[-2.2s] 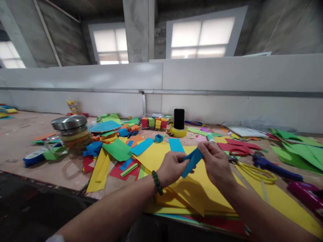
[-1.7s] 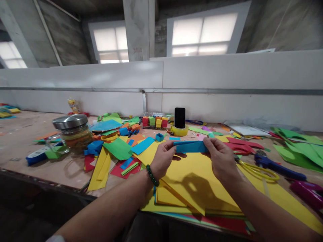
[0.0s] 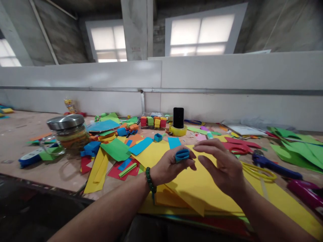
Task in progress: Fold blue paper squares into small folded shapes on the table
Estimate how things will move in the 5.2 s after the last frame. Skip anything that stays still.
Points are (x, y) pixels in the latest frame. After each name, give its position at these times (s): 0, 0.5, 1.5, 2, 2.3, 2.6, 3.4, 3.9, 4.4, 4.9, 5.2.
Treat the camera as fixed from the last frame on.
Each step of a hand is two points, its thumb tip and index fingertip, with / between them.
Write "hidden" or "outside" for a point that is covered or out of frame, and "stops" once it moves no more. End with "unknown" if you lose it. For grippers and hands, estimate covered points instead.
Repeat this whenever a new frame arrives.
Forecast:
folded blue paper: (182, 156) (188, 163) (188, 163) (189, 163) (190, 166) (189, 166) (189, 158) (191, 164) (192, 167) (190, 166) (189, 163)
left hand: (196, 161)/(196, 161) (200, 169)/(198, 176) (202, 169)/(196, 174) (198, 170)/(195, 159) (189, 155)/(185, 161) (187, 155)/(184, 160) (193, 167)/(197, 155) (189, 163)/(196, 166) (194, 155)/(203, 158) (199, 160)/(200, 164) (197, 157)/(198, 161)
right hand: (199, 157)/(193, 152) (195, 159)/(194, 162) (193, 167)/(201, 162) (193, 160)/(195, 164) (190, 159)/(192, 164) (190, 158)/(192, 162) (193, 151)/(193, 147) (191, 152)/(190, 153) (193, 152)/(191, 153) (195, 151)/(192, 152) (195, 152)/(196, 148)

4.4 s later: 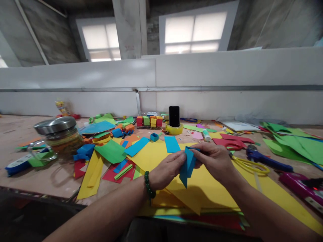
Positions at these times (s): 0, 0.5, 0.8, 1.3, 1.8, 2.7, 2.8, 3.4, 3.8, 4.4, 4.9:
left hand: (188, 153)/(199, 156) (194, 158)/(195, 163) (192, 155)/(193, 159) (192, 157)/(191, 154) (186, 153)/(183, 159) (184, 153)/(179, 158) (185, 153)/(179, 159) (184, 153)/(180, 158) (182, 158)/(181, 164) (181, 160)/(183, 164) (188, 157)/(186, 154)
right hand: (188, 151)/(186, 151) (189, 149)/(187, 151) (189, 151)/(191, 147) (189, 151)/(196, 154) (186, 155)/(191, 157) (183, 157)/(188, 156) (184, 157)/(188, 158) (183, 156)/(186, 159) (184, 155)/(187, 161) (183, 156)/(182, 156) (191, 154)/(192, 155)

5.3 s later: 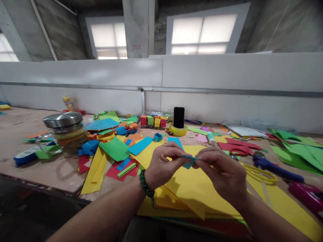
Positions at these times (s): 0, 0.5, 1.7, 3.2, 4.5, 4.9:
folded blue paper: (190, 161) (191, 160) (188, 159) (196, 177) (195, 179) (196, 181)
left hand: (194, 159)/(194, 159) (196, 161)/(195, 152) (202, 167)/(197, 165) (197, 167)/(206, 179) (193, 167)/(200, 173) (196, 170)/(203, 175)
right hand: (197, 161)/(198, 163) (199, 159)/(200, 162) (200, 161)/(200, 161) (198, 163)/(197, 170) (200, 163)/(203, 170) (199, 163)/(201, 168)

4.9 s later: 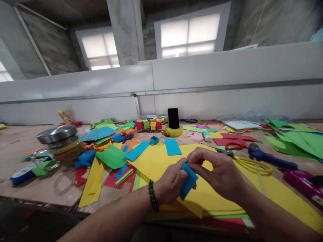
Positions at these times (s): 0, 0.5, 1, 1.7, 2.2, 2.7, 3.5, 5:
folded blue paper: (188, 180) (190, 184) (181, 172) (179, 172) (178, 176) (180, 176) (182, 178) (179, 177)
left hand: (186, 169)/(196, 173) (191, 174)/(197, 186) (182, 169)/(176, 147) (206, 226)/(187, 190) outside/(188, 199) outside/(191, 195) (179, 205)/(179, 198) outside/(177, 192)
right hand: (189, 162)/(192, 167) (190, 161)/(189, 155) (183, 154)/(183, 148) (183, 164)/(181, 159) (182, 161)/(182, 162) (184, 174)/(191, 177) (196, 185)/(191, 184) (192, 189)/(186, 189)

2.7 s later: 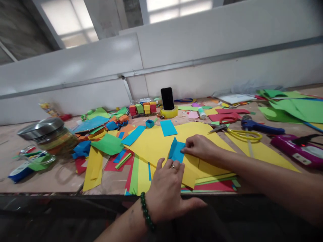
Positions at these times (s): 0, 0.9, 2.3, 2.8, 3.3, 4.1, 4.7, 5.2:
folded blue paper: (176, 153) (178, 155) (175, 154) (176, 154) (178, 152) (183, 157) (179, 166) (175, 140)
left hand: (210, 208)/(187, 168) (176, 177)/(176, 171) (189, 208)/(175, 167) (188, 208)/(175, 169) (200, 202)/(184, 165) (195, 171)/(174, 143) (178, 174)/(179, 146) (178, 147)/(176, 147)
right hand: (181, 151)/(187, 152) (191, 159)/(187, 159) (187, 163)/(182, 163) (193, 167)/(183, 167) (193, 168)/(187, 169) (194, 160)/(190, 160) (201, 166)/(195, 168) (196, 143)/(185, 122)

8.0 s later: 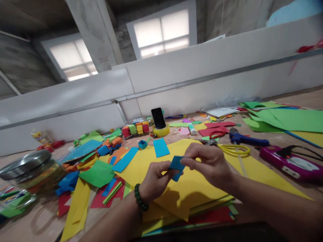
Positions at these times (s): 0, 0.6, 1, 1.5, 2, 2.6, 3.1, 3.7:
folded blue paper: (177, 167) (166, 165) (165, 166) (169, 166) (172, 174) (174, 182) (176, 174) (174, 173)
left hand: (181, 170)/(182, 175) (171, 167)/(171, 165) (171, 166)/(167, 160) (173, 169)/(176, 159) (168, 181)/(171, 177) (168, 190)/(168, 193) (166, 179)/(166, 185) (167, 177)/(166, 179)
right hand: (181, 158)/(187, 164) (173, 172)/(170, 169) (168, 173)/(168, 174) (174, 165)/(167, 155) (183, 176)/(178, 179) (179, 179)/(178, 177) (180, 162)/(181, 162) (178, 173)/(174, 166)

